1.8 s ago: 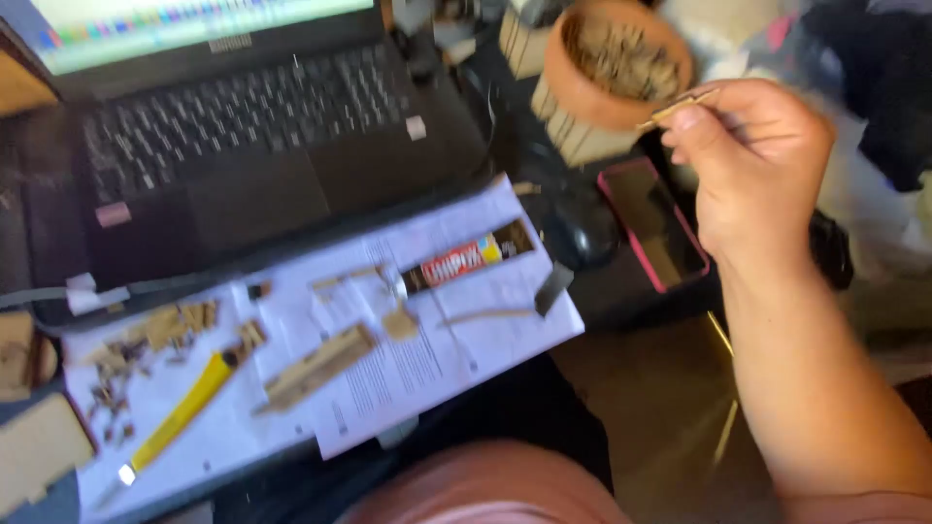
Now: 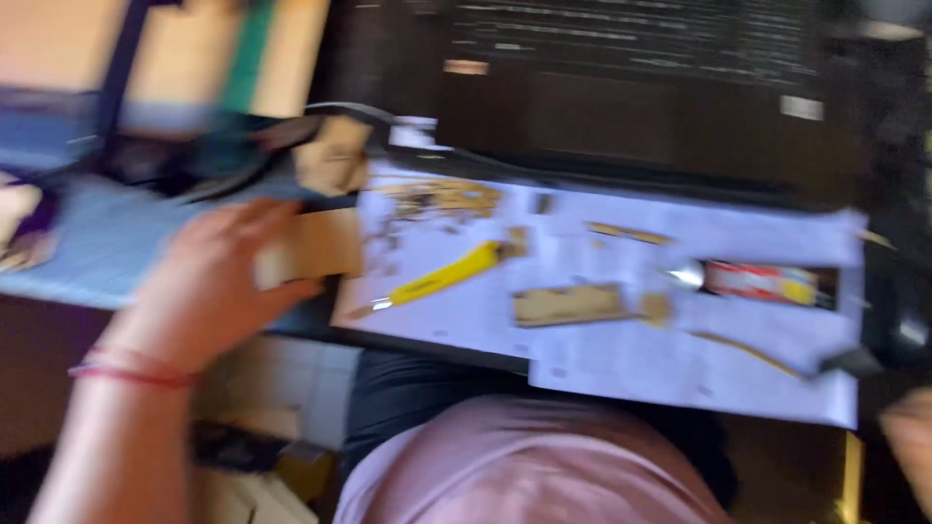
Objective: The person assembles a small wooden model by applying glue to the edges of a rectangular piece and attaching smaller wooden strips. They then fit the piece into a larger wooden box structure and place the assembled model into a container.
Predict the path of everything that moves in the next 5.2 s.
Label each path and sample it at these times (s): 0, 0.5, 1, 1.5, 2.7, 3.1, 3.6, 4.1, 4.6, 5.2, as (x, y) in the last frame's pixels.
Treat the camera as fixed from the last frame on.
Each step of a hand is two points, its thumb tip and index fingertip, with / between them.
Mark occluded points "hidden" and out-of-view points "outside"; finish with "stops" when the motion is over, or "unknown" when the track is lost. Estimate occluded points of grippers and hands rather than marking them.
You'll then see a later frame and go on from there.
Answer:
engraved wooden panel with three tabs: (309, 247) (242, 280) (185, 359) (231, 411) (648, 445) (597, 407) (580, 386) (569, 374) (550, 428) (524, 429)
L-shaped slotted wooden assembly: (569, 306) (561, 305) (584, 279) (542, 306) (569, 305) stops
thin wooden glue applicator stick: (747, 351) (747, 351) (747, 351) (747, 351) (747, 351) (747, 351) (747, 351) (733, 324) (693, 286) (679, 291)
left hand: (309, 288)/(290, 206) (223, 279)/(212, 269) (156, 359)/(148, 341) (215, 408)/(194, 397) (588, 428)/(585, 421) (551, 387)/(563, 362) (538, 368)/(550, 353) (525, 359)/(523, 364) (507, 408)/(514, 401) (479, 410)/(486, 405)
right hand: (872, 436)/(855, 440) (605, 333)/(586, 318) (617, 291)/(583, 289) (574, 289)/(611, 310) (760, 331)/(772, 283) (770, 278)/(730, 264) (780, 324)/(775, 305) (760, 335)/(755, 330) (725, 316)/(725, 337) (705, 314)/(695, 310)

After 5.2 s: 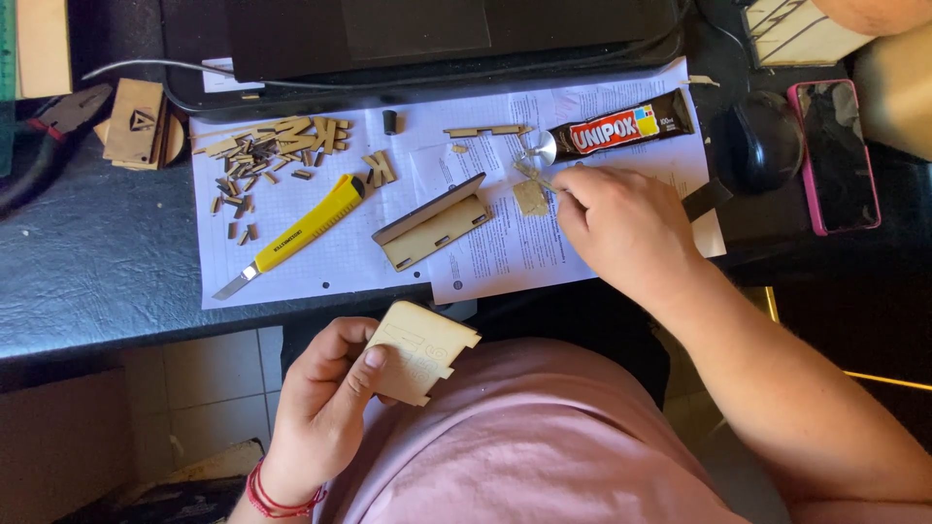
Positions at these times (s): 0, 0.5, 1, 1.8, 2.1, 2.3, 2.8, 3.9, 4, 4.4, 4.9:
engraved wooden panel with three tabs: (419, 352) (416, 339) (465, 334) (481, 361) (487, 369) (487, 366) (491, 371) (495, 364) stops
thin wooden glue applicator stick: (542, 180) (571, 165) (650, 125) (587, 333) (581, 338) (577, 345) (578, 351) (573, 387) (573, 395) (574, 393) (591, 372)
left hand: (378, 353)/(387, 348) (379, 346)/(387, 328) (435, 346)/(444, 295) (449, 387)/(468, 327) (455, 397)/(473, 333) (453, 395)/(472, 333) (456, 400)/(473, 336) (462, 395)/(477, 333) stops
right hand: (569, 194)/(561, 195) (604, 177)/(584, 184) (654, 152)/(633, 183) (627, 315)/(607, 298) (621, 319)/(599, 304) (618, 323)/(597, 312) (618, 320)/(595, 312) (603, 361)/(588, 357) (606, 363)/(589, 363) (607, 363)/(590, 365) (631, 348)/(616, 348)

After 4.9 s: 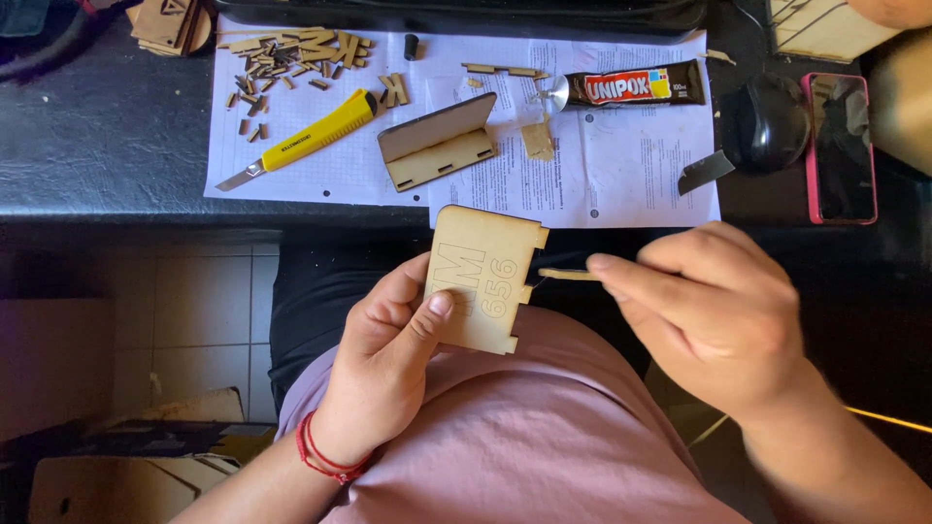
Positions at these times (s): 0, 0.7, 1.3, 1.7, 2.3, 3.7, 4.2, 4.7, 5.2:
engraved wooden panel with three tabs: (484, 278) (481, 272) (482, 270) (482, 269) (464, 294) (274, 299) (326, 289) (461, 309) (470, 320)
thin wooden glue applicator stick: (571, 274) (538, 342) (542, 331) (538, 352) (705, 118) (558, 107) (657, 28) (617, 272) (563, 270)
left hand: (446, 297)/(470, 254) (445, 291)/(466, 246) (447, 293)/(465, 246) (447, 290)/(466, 246) (434, 347)/(460, 286) (262, 319)/(256, 290) (303, 298)/(320, 285) (434, 273)/(461, 280) (446, 286)/(466, 301)
right hand: (613, 271)/(599, 266) (573, 330)/(560, 329) (573, 326)/(561, 321) (573, 338)/(563, 333) (745, 122)/(725, 118) (572, 125)/(570, 127) (704, 53)/(695, 43) (675, 274)/(676, 275) (610, 274)/(596, 272)

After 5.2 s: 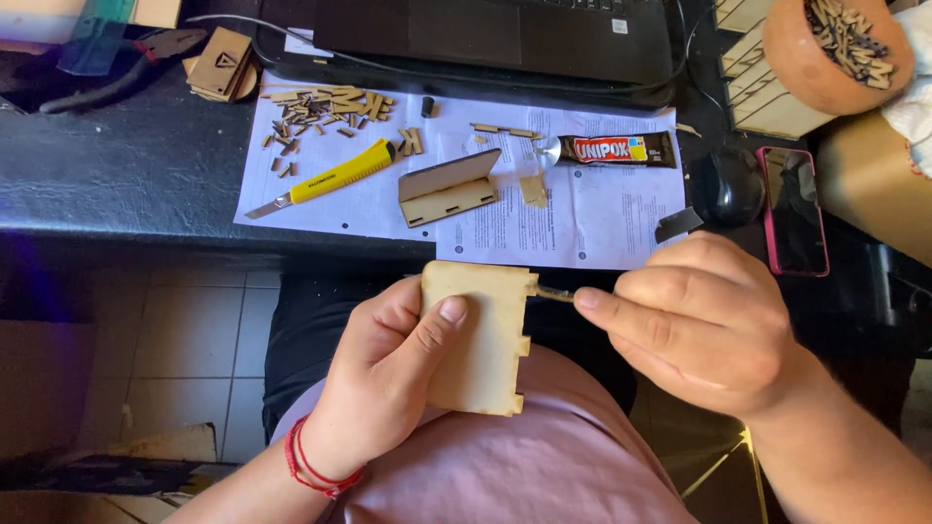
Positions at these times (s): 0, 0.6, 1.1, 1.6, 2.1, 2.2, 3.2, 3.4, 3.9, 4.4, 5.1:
engraved wooden panel with three tabs: (475, 338) (479, 342) (481, 344) (486, 340) (489, 341) (489, 342) (485, 335) (482, 330) (487, 328) (488, 325) (477, 318)
thin wooden glue applicator stick: (558, 294) (560, 302) (586, 312) (554, 356) (559, 354) (565, 337) (541, 408) (536, 401) (525, 393) (537, 389) (558, 394)
left hand: (457, 306)/(471, 323) (461, 312)/(477, 324) (463, 314)/(476, 330) (467, 311)/(464, 342) (472, 311)/(465, 343) (472, 310)/(463, 344) (466, 302)/(467, 327) (466, 301)/(468, 324) (472, 306)/(477, 323) (472, 301)/(468, 328) (463, 293)/(455, 320)
right hand: (597, 299)/(585, 297) (603, 293)/(596, 289) (631, 301)/(620, 297) (600, 348)/(584, 347) (602, 347)/(589, 346) (604, 340)/(597, 331) (581, 402)/(576, 408) (577, 406)/(568, 397) (552, 390)/(552, 395) (568, 378)/(566, 383) (590, 385)/(591, 393)

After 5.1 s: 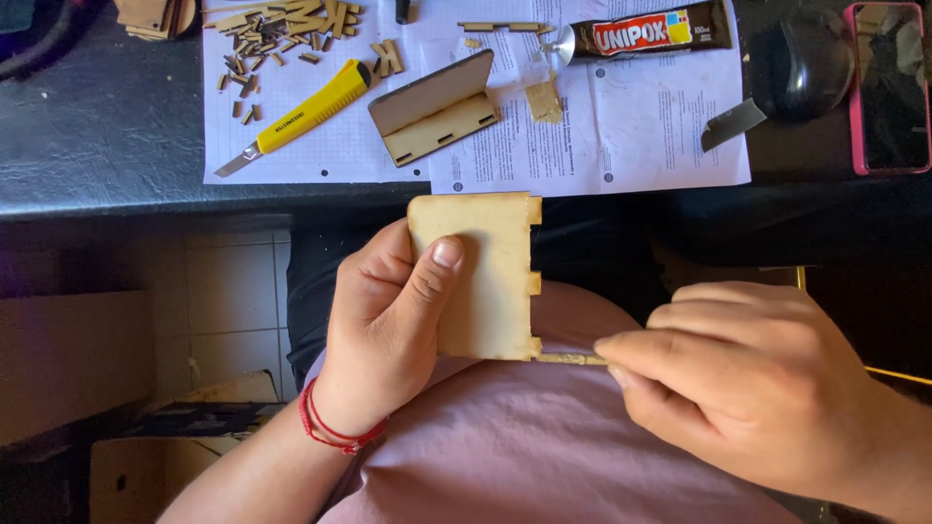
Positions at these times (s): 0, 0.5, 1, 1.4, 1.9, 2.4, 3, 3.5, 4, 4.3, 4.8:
engraved wooden panel with three tabs: (473, 275) (474, 277) (476, 276) (475, 274) (481, 279) (389, 289) (382, 308) (382, 307) (385, 306) (406, 291) (427, 283)
thin wooden glue applicator stick: (574, 358) (566, 358) (565, 364) (586, 352) (564, 359) (586, 98) (559, 63) (550, 77) (541, 91) (533, 241) (500, 342)
left hand: (451, 248)/(449, 277) (453, 248)/(445, 284) (453, 248)/(442, 288) (453, 243)/(447, 278) (460, 243)/(468, 266) (356, 272)/(385, 266) (347, 279)/(380, 259) (345, 278)/(381, 261) (353, 280)/(385, 263) (369, 258)/(396, 262) (388, 248)/(423, 257)
right hand: (612, 345)/(614, 354) (606, 347)/(619, 366) (603, 352)/(614, 367) (629, 344)/(633, 338) (613, 349)/(607, 346) (618, 111)/(602, 95) (587, 85)/(582, 93) (573, 96)/(575, 108) (581, 94)/(562, 91) (581, 228)/(568, 224) (549, 344)/(532, 333)

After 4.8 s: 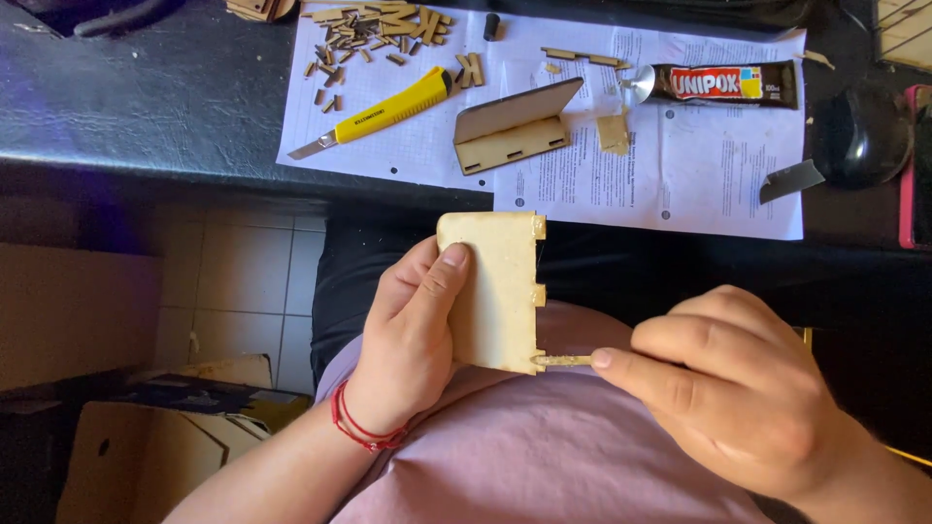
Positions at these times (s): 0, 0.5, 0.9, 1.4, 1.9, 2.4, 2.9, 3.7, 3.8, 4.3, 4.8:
engraved wooden panel with three tabs: (489, 291) (490, 289) (485, 285) (451, 285) (436, 298) (429, 297) (512, 288) (599, 233) stops
thin wooden glue applicator stick: (566, 360) (567, 378) (577, 360) (680, 133) (638, 106) (628, 110) (625, 115) (618, 111) (617, 110) (613, 120) (666, 168)
left hand: (458, 252)/(486, 265) (455, 251)/(483, 270) (451, 246)/(482, 259) (424, 253)/(447, 268) (408, 265)/(440, 256) (402, 265)/(434, 263) (490, 263)/(512, 260) (605, 200)/(592, 212) (605, 200)/(592, 211) (601, 203)/(594, 210) (583, 197)/(573, 219)
right hand: (616, 368)/(602, 355) (645, 395)/(606, 379) (636, 374)/(617, 359) (713, 148)/(699, 129) (675, 119)/(654, 119) (654, 128)/(645, 140) (660, 130)/(645, 133) (648, 134)/(655, 147) (647, 136)/(653, 144) (648, 134)/(643, 130) (691, 188)/(672, 184)

